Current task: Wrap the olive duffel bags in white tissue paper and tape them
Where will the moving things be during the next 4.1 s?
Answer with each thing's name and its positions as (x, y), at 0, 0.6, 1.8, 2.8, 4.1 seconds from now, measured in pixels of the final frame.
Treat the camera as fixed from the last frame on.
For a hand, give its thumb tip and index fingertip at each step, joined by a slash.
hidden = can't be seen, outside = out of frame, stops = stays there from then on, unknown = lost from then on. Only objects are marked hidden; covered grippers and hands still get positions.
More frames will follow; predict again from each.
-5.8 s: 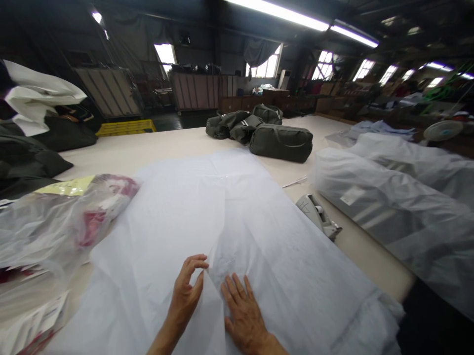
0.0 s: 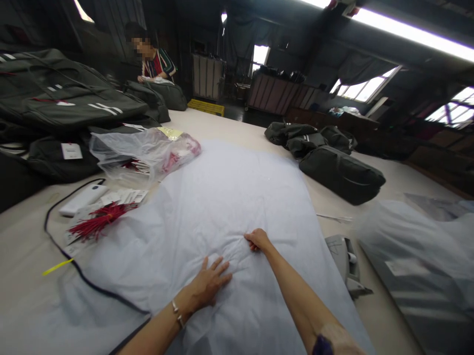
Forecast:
white tissue paper sheet: (233, 237) (235, 238) (239, 232) (227, 243) (216, 248)
left hand: (209, 310)/(232, 276) (206, 309)/(232, 277) (221, 274)/(225, 251) outside/(215, 333) outside
right hand: (243, 235)/(248, 242) (244, 244)/(246, 231) (255, 273)/(251, 252) outside/(220, 346) outside

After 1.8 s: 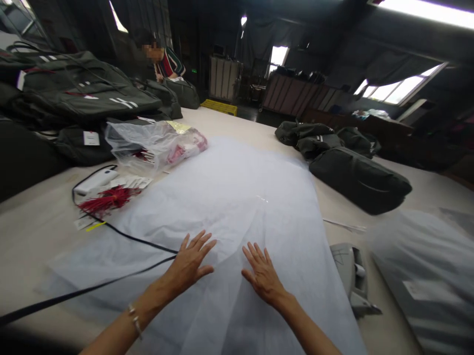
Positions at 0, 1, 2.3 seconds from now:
white tissue paper sheet: (233, 227) (219, 237) (206, 239)
left hand: (209, 266)/(216, 243) (179, 348)/(196, 324) outside
right hand: (245, 271)/(244, 249) outside/(199, 339) outside

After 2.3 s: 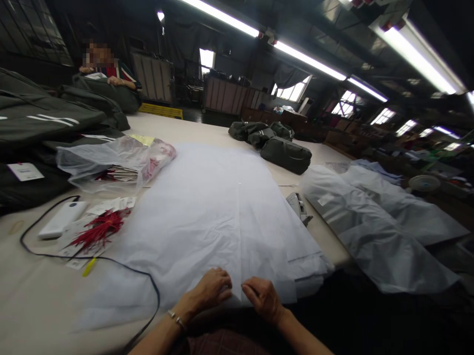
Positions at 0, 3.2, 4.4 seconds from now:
white tissue paper sheet: (218, 217) (236, 217) (223, 212)
left hand: (229, 293)/(232, 292) (226, 306)/(231, 275) (226, 304)/(232, 275)
right hand: (245, 286)/(242, 292) (311, 226)/(314, 229) (243, 293)/(241, 299)

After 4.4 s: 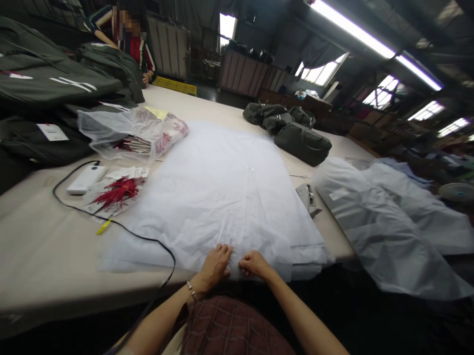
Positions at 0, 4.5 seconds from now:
white tissue paper sheet: (230, 192) (243, 194)
right hand: (241, 266)/(239, 271) (238, 203)/(241, 205)

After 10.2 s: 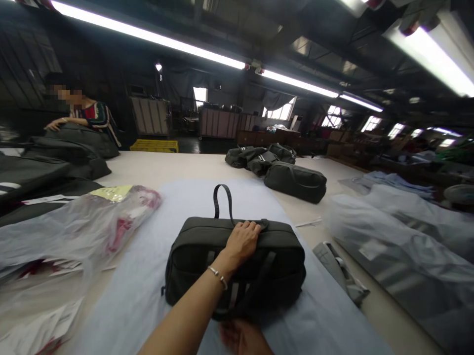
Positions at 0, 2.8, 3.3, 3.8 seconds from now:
olive duffel bag with white stripes: (236, 266) (217, 267) (226, 283) (220, 277)
left hand: (254, 231)/(258, 231) (145, 266)/(158, 264) (142, 293)/(155, 282) (146, 285)/(158, 289)

